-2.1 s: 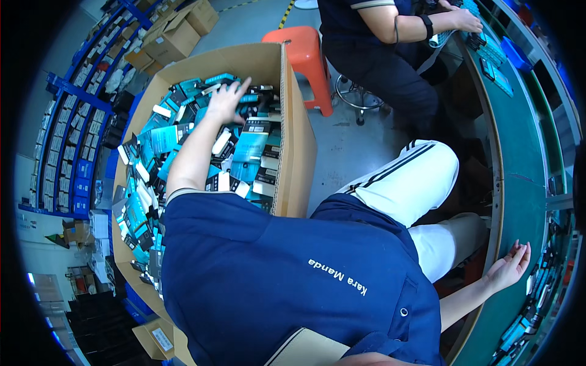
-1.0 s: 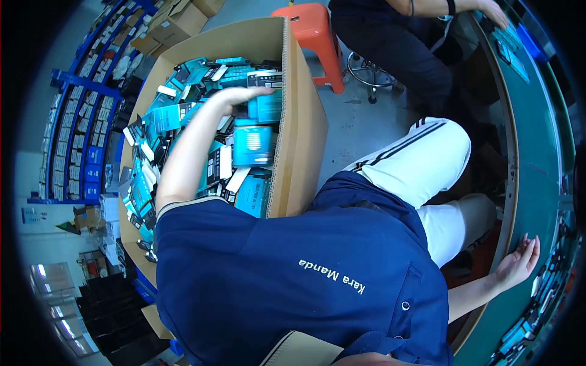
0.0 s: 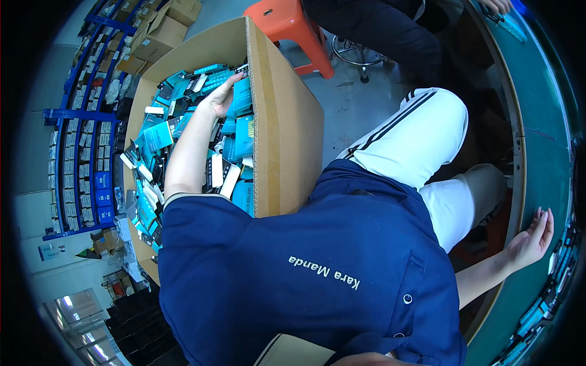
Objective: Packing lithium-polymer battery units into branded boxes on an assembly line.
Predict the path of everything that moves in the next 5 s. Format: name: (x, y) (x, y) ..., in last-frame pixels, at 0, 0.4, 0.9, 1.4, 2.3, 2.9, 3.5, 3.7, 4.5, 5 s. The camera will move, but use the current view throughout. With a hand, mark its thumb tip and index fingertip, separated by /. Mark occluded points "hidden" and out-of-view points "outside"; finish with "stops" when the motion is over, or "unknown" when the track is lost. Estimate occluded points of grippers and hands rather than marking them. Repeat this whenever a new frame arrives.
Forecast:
bunch of teal and black boxes: (240, 101) (238, 97) (239, 93) (241, 94) (198, 88) (115, 77) hidden (569, 239) (563, 243) (562, 237)
left hand: (242, 72)/(256, 78) (246, 68)/(258, 74) (249, 65)/(256, 69) (255, 68)/(263, 74) (176, 94)/(187, 88) (83, 105)/(94, 91) unknown
right hand: (545, 219)/(548, 211) (545, 217)/(548, 210) (544, 214)/(547, 207) (544, 214)/(547, 208) (543, 213)/(547, 207) (541, 204)/(547, 200) (519, 241)/(529, 242) (516, 267)/(523, 269) (528, 310)/(540, 317) (499, 307)/(517, 299)

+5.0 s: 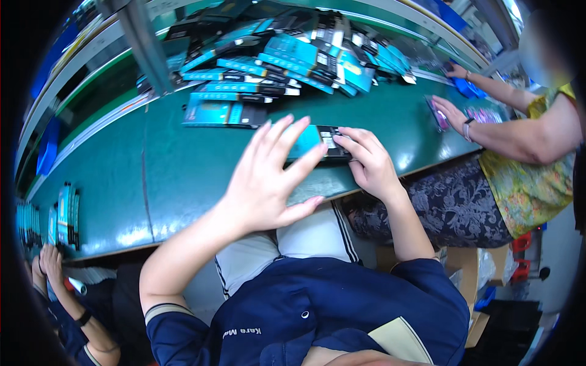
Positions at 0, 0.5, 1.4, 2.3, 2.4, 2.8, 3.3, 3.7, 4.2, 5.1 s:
teal and black battery box: (316, 144) (288, 164) (278, 138) (189, 177) (164, 181) (159, 186) stops
teal and black battery box: (225, 113) (225, 113) (225, 113) (225, 113) (225, 113) (271, 173) (261, 171) (257, 175) (260, 165) (233, 197)
pink battery in clear tray: (438, 113) (411, 113) hidden hidden hidden hidden hidden hidden hidden hidden
pink battery in clear tray: hidden hidden hidden hidden hidden hidden (446, 117) (402, 125) hidden hidden
left hand: (320, 200)/(325, 146) (313, 190)/(299, 155) (316, 174)/(251, 124) (190, 181)/(145, 150) (163, 185)/(139, 166) (286, 216)/(287, 172) (281, 191)/(268, 141) (280, 196)/(268, 146) (288, 190)/(266, 135) (209, 183)/(190, 153)
right hand: (357, 150)/(343, 133) (405, 125)/(413, 120) (340, 148)/(313, 118) (242, 225)/(254, 207) (236, 173)/(238, 139) (334, 187)/(325, 167) (413, 105)/(418, 111) (395, 133)/(403, 122) (317, 167)/(319, 126) (249, 232)/(266, 228)

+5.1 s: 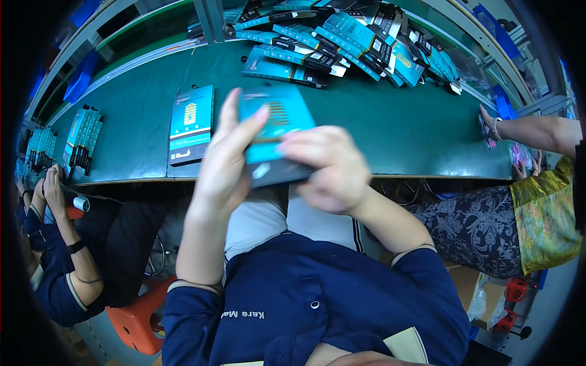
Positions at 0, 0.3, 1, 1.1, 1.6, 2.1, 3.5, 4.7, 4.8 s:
teal and black battery box: (277, 135) (196, 122) (199, 125) (199, 125) (199, 125) (199, 125) hidden hidden hidden
teal and black battery box: (284, 70) (283, 68) (314, 140) (310, 134) (310, 144) (330, 107) (175, 120) stops
teal and black battery box: hidden hidden hidden hidden hidden hidden (284, 129) (303, 146) (302, 145)
pink battery in clear tray: hidden (473, 118) (453, 112) (424, 121) (370, 141) hidden hidden hidden hidden
pink battery in clear tray: hidden hidden hidden hidden hidden hidden (477, 126) (380, 153) (384, 147)
left hand: (258, 114)/(239, 92) (188, 127)/(174, 101) (320, 151)/(314, 107) (329, 166)/(326, 112) (328, 165)/(332, 114) (325, 82)/(298, 68) (229, 123)/(197, 80) (330, 173)/(324, 121) (330, 172)/(323, 120)
right hand: (284, 175)/(306, 170) (287, 126)/(290, 93) (443, 119)/(453, 116) (420, 134)/(430, 126) (360, 167)/(360, 135) (364, 96)/(357, 78) (329, 182)/(331, 163) (384, 170)/(391, 153) (384, 167)/(393, 151)

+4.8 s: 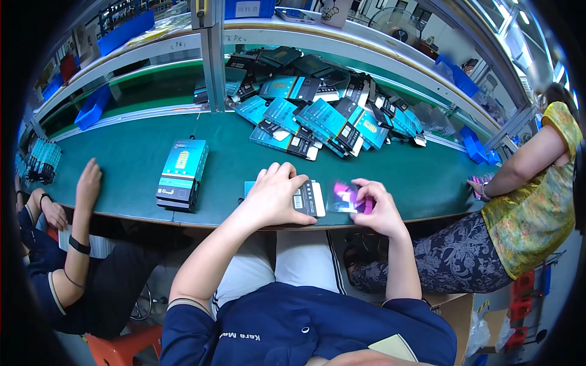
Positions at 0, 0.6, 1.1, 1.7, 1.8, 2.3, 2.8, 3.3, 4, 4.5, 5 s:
teal and black battery box: (182, 172) (182, 172) (182, 172) (182, 172) (204, 159) (188, 159) hidden hidden hidden hidden hidden
teal and black battery box: (285, 199) (316, 166) (316, 163) (178, 165) (181, 165) (169, 163) (140, 159) (140, 159) (140, 159) (140, 159) hidden
teal and black battery box: (331, 125) (331, 125) (331, 125) (331, 125) (323, 123) (290, 183) (288, 206) (304, 197) (306, 172) (298, 180) (136, 155)
pink battery in clear tray: hidden hidden hidden hidden hidden hidden (439, 167) (397, 177) hidden hidden hidden
left hand: (309, 223)/(302, 180) (334, 168)/(303, 146) (308, 144)/(300, 143) (188, 164)/(172, 140) (197, 170)/(172, 141) (189, 189)/(169, 147) (279, 205)/(273, 170) (310, 221)/(304, 175) (322, 178)/(291, 147) (288, 160)/(274, 147) (126, 148)/(120, 135)
right hand: (356, 216)/(363, 201) (335, 157)/(321, 145) (323, 159)/(336, 150) (326, 150)/(346, 111) (323, 152)/(339, 114) (303, 205)/(303, 178) (324, 207)/(322, 193) (395, 194)/(405, 188) (332, 166)/(322, 153) (304, 182)/(324, 167) (343, 150)/(341, 123)

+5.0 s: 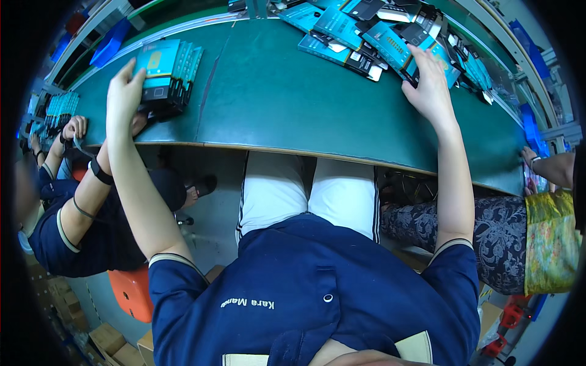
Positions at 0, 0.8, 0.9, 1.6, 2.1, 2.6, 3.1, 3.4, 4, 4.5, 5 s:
teal and black battery box: (395, 52) (331, 108) (326, 114) (331, 120) (337, 128) (359, 99) (366, 108) (227, 87) (212, 92) stops
teal and black battery box: (432, 57) (432, 57) (432, 57) (432, 57) (432, 57) (432, 57) (432, 57) (432, 57) (342, 121) (327, 122) (310, 124)
pink battery in clear tray: hidden (514, 153) (514, 153) (474, 124) hidden hidden hidden hidden hidden hidden hidden
pink battery in clear tray: hidden hidden hidden hidden hidden hidden hidden hidden (497, 127) (445, 125) (385, 134)
left hand: (144, 66)/(137, 55) (327, 109)/(330, 82) (336, 113)/(341, 78) (337, 140)/(351, 95) (356, 152)/(368, 98) (349, 72)/(337, 58) (318, 77)/(301, 54) (230, 89)/(213, 65) (326, 132)/(331, 105) (337, 149)/(348, 99) (334, 151)/(334, 98)
right hand: (407, 78)/(409, 49) (466, 124)/(463, 121) (461, 122)/(458, 118) (466, 137)/(476, 132) (405, 147)/(410, 119) (383, 95)/(388, 76) (338, 130)/(376, 124) (406, 65)/(405, 68) (451, 120)/(452, 120) (442, 138)/(455, 131) (393, 155)/(404, 139)

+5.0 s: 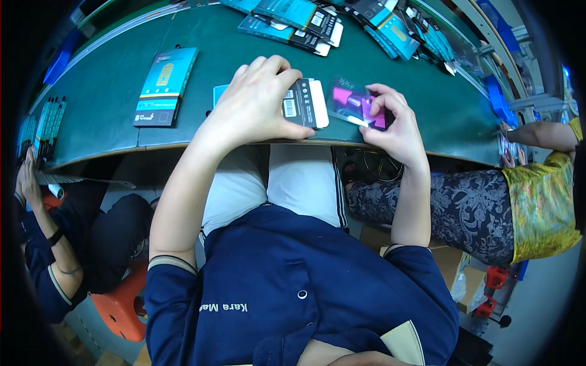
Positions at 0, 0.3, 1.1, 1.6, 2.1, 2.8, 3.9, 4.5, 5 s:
teal and black battery box: (273, 104) (269, 100) (302, 65) (314, 79) (185, 69) (185, 69) (185, 69) (185, 69) hidden
teal and black battery box: (298, 14) (298, 14) (298, 14) (298, 14) (298, 24) (316, 91) (327, 64) (296, 67) (190, 76)
pink battery in clear tray: hidden hidden hidden hidden (469, 95) (429, 81) hidden hidden hidden
left hand: (302, 129)/(298, 73) (297, 125)/(288, 71) (285, 31)/(275, 28) (249, 44)/(243, 27) (256, 70)/(249, 34) (338, 105)/(338, 68) (350, 24)/(327, 15) (269, 42)/(248, 29) (215, 80)/(181, 40)
right hand: (365, 128)/(375, 111) (360, 126)/(372, 105) (339, 52)/(339, 35) (287, 105)/(330, 91) (338, 56)/(326, 34) (417, 97)/(429, 98) (384, 44)/(390, 30) (303, 102)/(329, 97) (301, 36)/(302, 13)

